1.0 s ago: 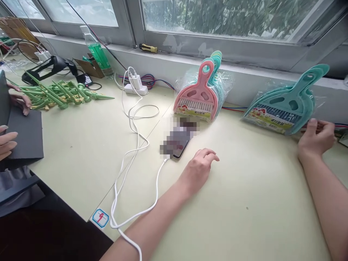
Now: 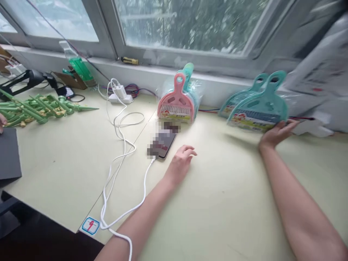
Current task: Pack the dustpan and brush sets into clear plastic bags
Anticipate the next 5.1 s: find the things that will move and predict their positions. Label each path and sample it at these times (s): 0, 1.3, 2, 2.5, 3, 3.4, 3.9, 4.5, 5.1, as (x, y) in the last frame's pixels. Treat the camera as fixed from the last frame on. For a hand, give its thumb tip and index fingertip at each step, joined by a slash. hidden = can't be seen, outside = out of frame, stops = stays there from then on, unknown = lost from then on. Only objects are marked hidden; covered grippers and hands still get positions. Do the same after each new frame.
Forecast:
teal dustpan: hidden (281, 173) (260, 181) (263, 218) (288, 187) (254, 175) (297, 220) (336, 249) (247, 178)
teal hand brush with blue bristles: hidden (280, 173) (261, 184) (266, 218) (288, 190) (251, 178) (288, 222) (320, 243) outside
clear plastic bag: hidden (241, 155) (223, 154) (202, 151) (165, 149) (163, 146) stops
yellow-green paper label: hidden (274, 189) (271, 196) (272, 223) (288, 191) (290, 178) outside stops
left hand: (190, 157)/(198, 158) (244, 163)/(229, 142) (201, 140)/(200, 140) (212, 148)/(205, 146) (197, 144)/(186, 131) (227, 152)/(223, 150) (258, 174)/(255, 164) (275, 187)/(283, 172) (218, 155)/(219, 141)

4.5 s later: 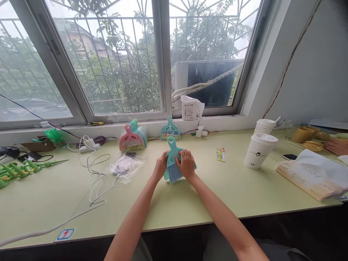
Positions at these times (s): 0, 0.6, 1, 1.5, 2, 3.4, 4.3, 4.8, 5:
teal dustpan: (175, 164) (157, 158) (164, 166) (187, 171) (188, 170) (170, 157) (157, 153) stops
teal hand brush with blue bristles: (175, 166) (186, 162) (198, 167) (188, 171) (189, 171) (170, 158) (158, 154) stops
yellow-green paper label: (221, 154) (221, 154) (221, 154) (221, 154) (221, 154) (221, 153) (181, 162) (175, 166) (175, 165)
left hand: (169, 158)/(172, 152) (151, 156)/(150, 150) (152, 162)/(153, 161) (173, 166)/(174, 166) (169, 166)/(174, 161) (165, 158)/(164, 155) (151, 156)/(150, 153) stops
right hand: (176, 156)/(178, 156) (185, 153)/(187, 153) (193, 161)/(195, 161) (181, 163)/(182, 163) (181, 164)/(183, 164) (209, 155)/(213, 150) (186, 162)/(182, 162) (180, 167)/(174, 163) (178, 166)/(176, 165)

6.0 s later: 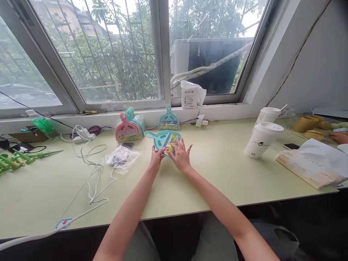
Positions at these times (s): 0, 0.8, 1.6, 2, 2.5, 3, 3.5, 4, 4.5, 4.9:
teal dustpan: (166, 141) (173, 144) (174, 150) (176, 151) (173, 143) (173, 140) (172, 141) (170, 141) (173, 137) (173, 134)
teal hand brush with blue bristles: (167, 141) (173, 144) (174, 150) (176, 150) (173, 143) (174, 141) (172, 141) (171, 141) (174, 138) (174, 135)
clear plastic bag: (122, 158) (122, 158) (137, 153) (141, 155) (144, 143) (142, 134) (146, 132) (153, 136) (166, 139) (168, 137)
yellow-green paper label: (172, 145) (177, 147) (177, 150) (179, 151) (173, 148) (174, 146) (173, 146) (171, 146) (174, 146) (175, 144)
left hand: (166, 148)/(161, 144) (158, 146)/(153, 142) (152, 154)/(153, 151) (151, 156)/(153, 152) (155, 149)/(159, 142) (159, 146)/(156, 138) (148, 141)/(147, 137) (159, 142)/(163, 140) (170, 147)/(172, 143) (166, 146)/(172, 141)
right hand: (170, 150)/(171, 144) (178, 148)/(179, 145) (181, 151)/(181, 147) (182, 152)/(182, 148) (176, 148)/(178, 145) (177, 147)/(179, 143) (177, 147)/(178, 143) (175, 147)/(176, 144) (177, 145)/(179, 142) (179, 144)/(181, 140)

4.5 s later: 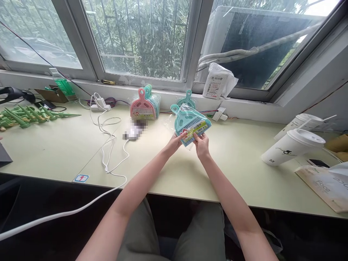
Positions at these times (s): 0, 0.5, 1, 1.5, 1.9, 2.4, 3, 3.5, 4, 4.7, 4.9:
teal dustpan: (191, 123) (193, 120) (181, 127) (181, 127) (189, 124) (179, 125) (186, 131) (180, 133) (181, 136) (179, 132) (183, 132)
teal hand brush with blue bristles: (191, 124) (193, 121) (182, 128) (182, 128) (189, 125) (180, 126) (186, 133) (180, 134) (181, 137) (180, 133) (183, 132)
clear plastic bag: (188, 123) (191, 121) (172, 124) (180, 126) (189, 125) (179, 130) (186, 134) (179, 136) (180, 138) (179, 134) (183, 132)
yellow-green paper label: (195, 131) (196, 130) (187, 135) (186, 132) (192, 130) (180, 130) (187, 137) (181, 137) (179, 141) (179, 137) (183, 136)
left hand: (186, 133)/(188, 129) (183, 130)/(189, 127) (153, 119)/(171, 116) (168, 122)/(182, 122) (184, 132)/(182, 127) (170, 129)/(173, 127) (181, 135)/(182, 132) (175, 134)/(174, 131) (174, 135)/(177, 137) (172, 131)/(170, 126) (179, 141)/(181, 130)
right hand: (194, 132)/(196, 130) (196, 131)/(198, 128) (188, 136)/(187, 131) (188, 135)/(187, 132) (192, 133)/(192, 131) (194, 137)/(193, 131) (197, 134)/(197, 133) (194, 139)/(189, 133) (184, 146)/(180, 141) (190, 139)/(188, 140) (193, 137)/(191, 139)

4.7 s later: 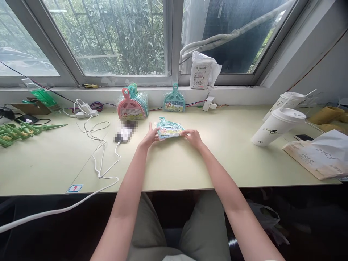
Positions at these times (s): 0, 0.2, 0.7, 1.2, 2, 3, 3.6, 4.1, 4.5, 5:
teal dustpan: (169, 128) (172, 127) (172, 127) (177, 127) (174, 122) (159, 115) (127, 110) stops
teal hand brush with blue bristles: (170, 129) (172, 128) (172, 127) (177, 128) (174, 123) (159, 117) (127, 112) stops
clear plastic bag: (169, 130) (172, 128) (172, 127) (177, 128) (174, 123) (159, 116) (127, 111) stops
yellow-green paper label: (170, 133) (173, 132) (171, 131) (177, 132) (174, 130) (161, 123) (130, 118) stops
teal dustpan: (175, 101) (175, 101) (175, 101) (175, 101) (175, 101) (175, 101) (175, 101) (175, 101) (173, 101) (165, 116)
teal hand brush with blue bristles: (175, 102) (175, 102) (175, 102) (175, 102) (175, 102) (175, 102) (175, 102) (175, 102) (173, 103) (165, 118)
clear plastic bag: (175, 102) (175, 102) (175, 102) (175, 102) (175, 102) (175, 102) (175, 102) (175, 102) (173, 102) (164, 116)
yellow-green paper label: (174, 108) (174, 108) (174, 108) (174, 108) (174, 108) (174, 108) (174, 108) (174, 108) (173, 109) (166, 123)
left hand: (161, 128)/(159, 123) (168, 137)/(170, 126) (163, 128)/(163, 128) (168, 134)/(165, 136) (164, 130)/(160, 123) (146, 125)/(142, 121) (139, 131)/(142, 127) (140, 131)/(143, 128) (141, 131)/(144, 127) (147, 124)/(146, 122)
right hand: (181, 133)/(179, 135) (183, 131)/(182, 133) (183, 132)/(182, 133) (187, 131)/(187, 130) (184, 129)/(189, 119) (171, 123)/(171, 117) (141, 117)/(140, 112) (141, 113)/(144, 110) (179, 108)/(184, 107) (173, 120)/(174, 120)

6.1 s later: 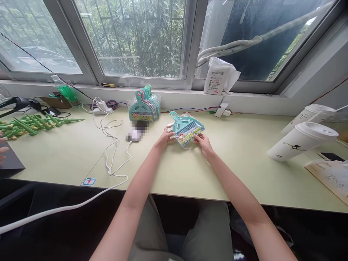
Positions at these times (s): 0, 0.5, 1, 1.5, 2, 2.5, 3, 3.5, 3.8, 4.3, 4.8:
teal dustpan: (186, 128) (184, 132) (196, 125) (190, 136) (193, 144) (181, 135) (185, 139) (197, 147) (206, 148) (204, 146) (203, 144)
teal hand brush with blue bristles: (187, 130) (186, 133) (197, 126) (191, 137) (190, 146) (214, 139) (212, 144) (211, 142) (205, 149) (204, 148) (203, 146)
clear plastic bag: (186, 130) (177, 128) (169, 129) (165, 129) stops
yellow-green paper label: (189, 135) (190, 136) (199, 130) (223, 130) (242, 136) stops
left hand: (177, 132)/(174, 126) (160, 128)/(161, 128) (167, 123)/(165, 120) (180, 131)/(182, 130) (186, 134)/(189, 132) (171, 134)/(173, 131) (173, 133)/(174, 132) (190, 142)/(190, 139) (188, 143)/(192, 140) (184, 143)/(189, 143) (184, 141)/(190, 138)
right hand: (194, 134)/(195, 135) (195, 135)/(197, 131) (203, 132)/(205, 129) (226, 132)/(218, 134) (192, 135)/(193, 138) (216, 129)/(216, 133) (212, 138)/(216, 139) (208, 136)/(210, 136) (198, 142)/(199, 142) (195, 143)/(196, 143) (196, 143)/(196, 142)

